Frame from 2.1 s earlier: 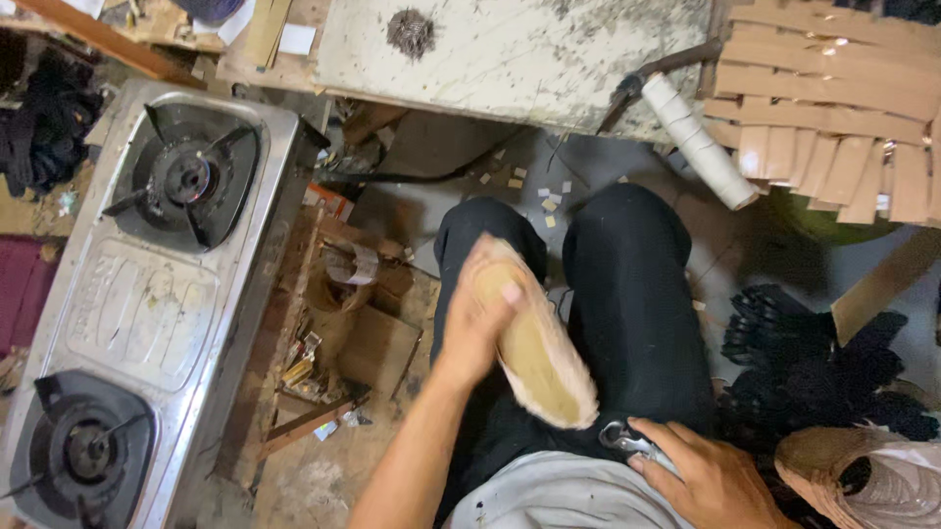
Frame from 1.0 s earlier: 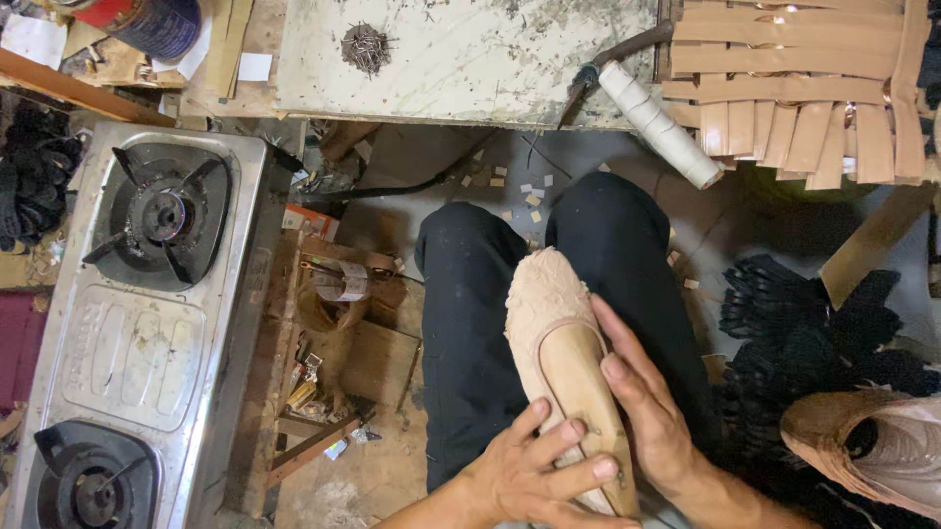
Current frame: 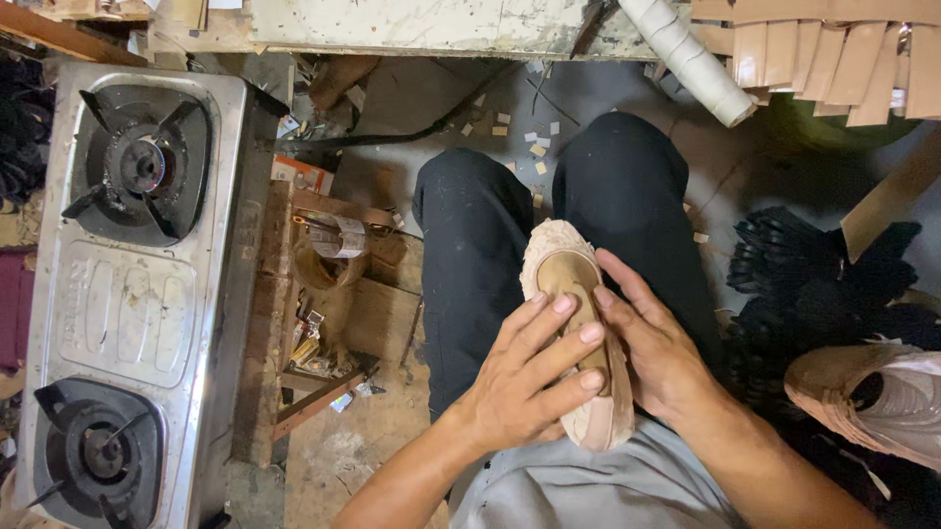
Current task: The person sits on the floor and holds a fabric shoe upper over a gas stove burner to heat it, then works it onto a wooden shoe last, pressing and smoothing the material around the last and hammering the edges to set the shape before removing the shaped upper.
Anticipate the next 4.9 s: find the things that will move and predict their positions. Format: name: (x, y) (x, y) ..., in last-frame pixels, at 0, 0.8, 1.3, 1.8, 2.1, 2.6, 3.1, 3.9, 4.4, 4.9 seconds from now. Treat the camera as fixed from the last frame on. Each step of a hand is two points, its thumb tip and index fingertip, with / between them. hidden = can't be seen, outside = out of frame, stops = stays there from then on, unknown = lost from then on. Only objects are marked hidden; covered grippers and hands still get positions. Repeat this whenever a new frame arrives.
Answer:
wooden shoe last with beige fabric upper: (578, 335) (552, 284) (566, 293) (590, 293) (624, 298) (683, 329) (605, 289) (581, 305) (598, 312) (592, 328)
lasting pliers with white-wrapped handles: hidden (642, 394) (706, 326) (717, 368) (717, 378) (817, 422) (685, 315) (680, 372) stops
left hand: (591, 415)/(602, 370) (560, 261)/(522, 187) (587, 293)/(528, 196) (612, 322)/(554, 223) (637, 327)/(586, 230) (684, 362)/(660, 262) (635, 289)/(602, 197) (592, 307)/(582, 218) (573, 346)/(551, 332) (578, 364)/(574, 304)
right hand: (608, 295)/(595, 261) (655, 417)/(643, 369) (737, 354)/(718, 310) (703, 396)/(688, 322) (714, 388)/(683, 374) (779, 409)/(775, 414) (655, 315)/(651, 271) (641, 350)/(647, 272) (618, 336)/(607, 250) (619, 359)/(606, 265)

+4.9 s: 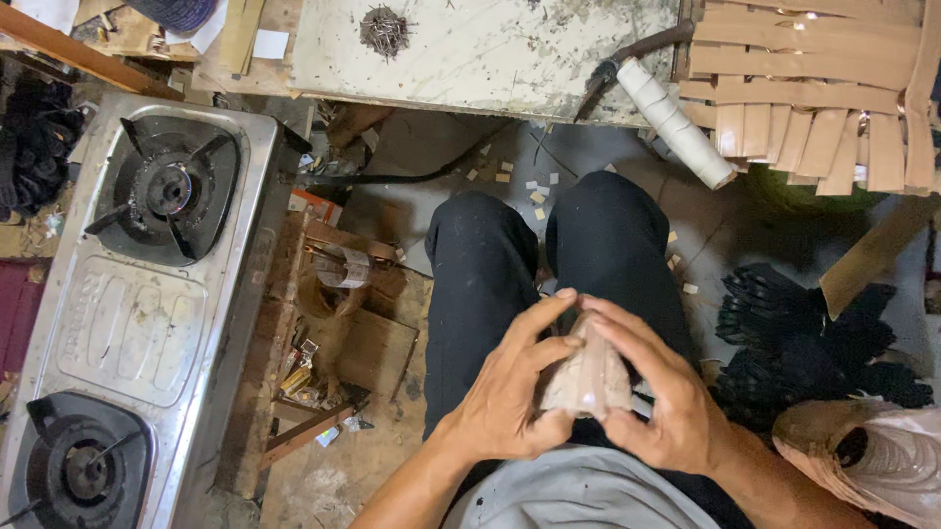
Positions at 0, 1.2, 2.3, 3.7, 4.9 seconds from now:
wooden shoe last with beige fabric upper: (585, 372) (552, 327) (558, 380) (460, 337) (534, 335)
left hand: (572, 405)/(569, 348) (546, 281)/(541, 230) (551, 411)/(536, 310) (496, 370)/(396, 361) (537, 307)/(518, 242)
right hand: (610, 403)/(600, 314) (565, 355)/(580, 293) (574, 414)/(570, 343) (585, 377)/(586, 343) (630, 412)/(639, 359)

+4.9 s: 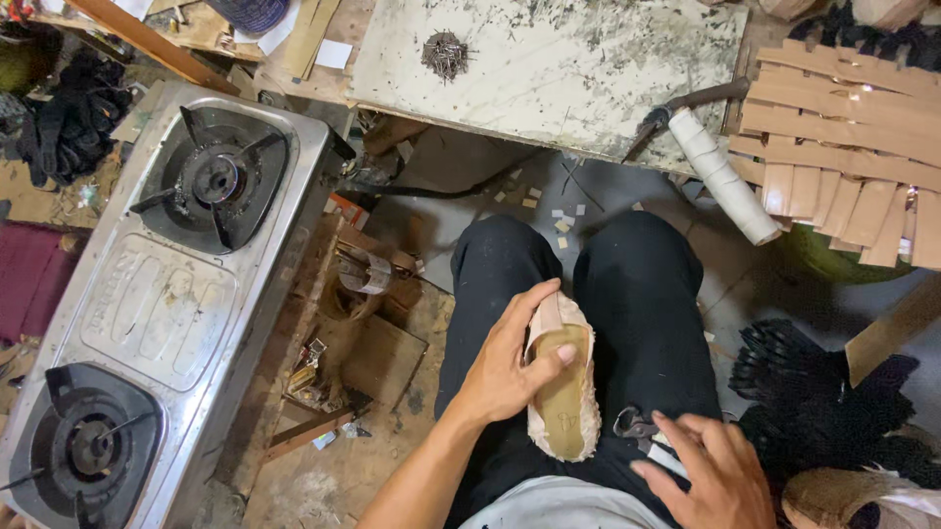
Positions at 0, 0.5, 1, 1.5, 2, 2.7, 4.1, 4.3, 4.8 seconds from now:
wooden shoe last with beige fabric upper: (562, 378) (568, 380) (572, 392) (573, 389) (589, 411) (592, 408) (601, 418) stops
lasting pliers with white-wrapped handles: (651, 441) (659, 438) (693, 456) (758, 434) (670, 421) (656, 392) (684, 433) (682, 435) (684, 414)
left hand: (568, 351)/(555, 282) (571, 342)/(554, 277) (583, 381)/(554, 310) (585, 363)/(562, 287) (600, 376)/(581, 296) (606, 375)/(593, 300) (608, 394)/(604, 317) (607, 396)/(608, 316) (608, 388)/(618, 311)
right hand: (643, 465)/(658, 412) (656, 464)/(662, 408) (675, 478)/(676, 424) (707, 478)/(708, 382) (669, 445)/(653, 410) (637, 398)/(640, 365) (644, 429)/(645, 452) (658, 442)/(647, 426) (648, 418)/(646, 385)

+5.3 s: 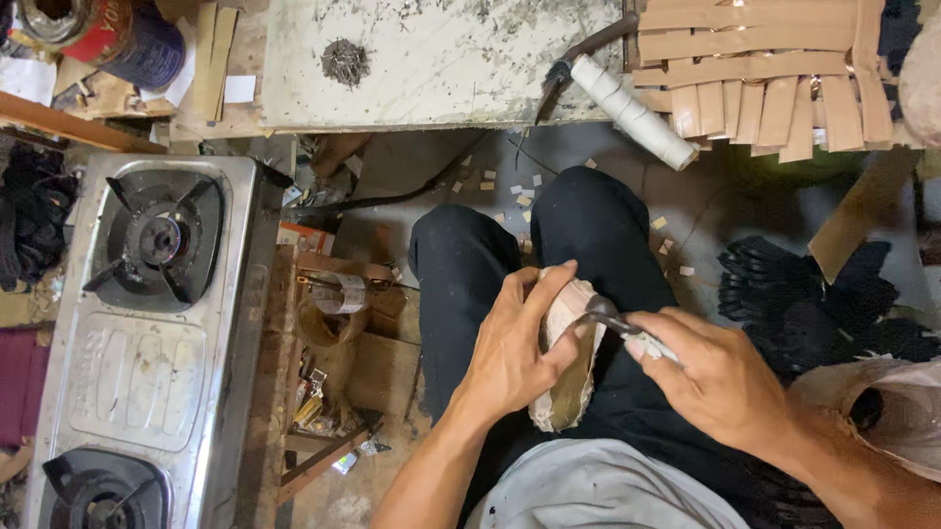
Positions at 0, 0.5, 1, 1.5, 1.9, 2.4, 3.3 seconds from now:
wooden shoe last with beige fabric upper: (566, 356) (559, 368) (543, 368) (546, 368) (593, 455) (590, 462) (509, 350)
lasting pliers with white-wrapped handles: (631, 332) (616, 366) (600, 380) (633, 418) (628, 396) stops
left hand: (573, 334)/(568, 264) (551, 329)/(559, 301) (528, 332)/(530, 309) (525, 347)/(540, 310) (582, 492)/(592, 406) (580, 496)/(587, 433) (457, 297)/(482, 288)
right hand: (635, 356)/(631, 324) (620, 378)/(605, 347) (602, 393)/(590, 370) (640, 443)/(629, 410) (644, 511)/(630, 491) (640, 500)/(634, 488) (636, 431)/(638, 385)

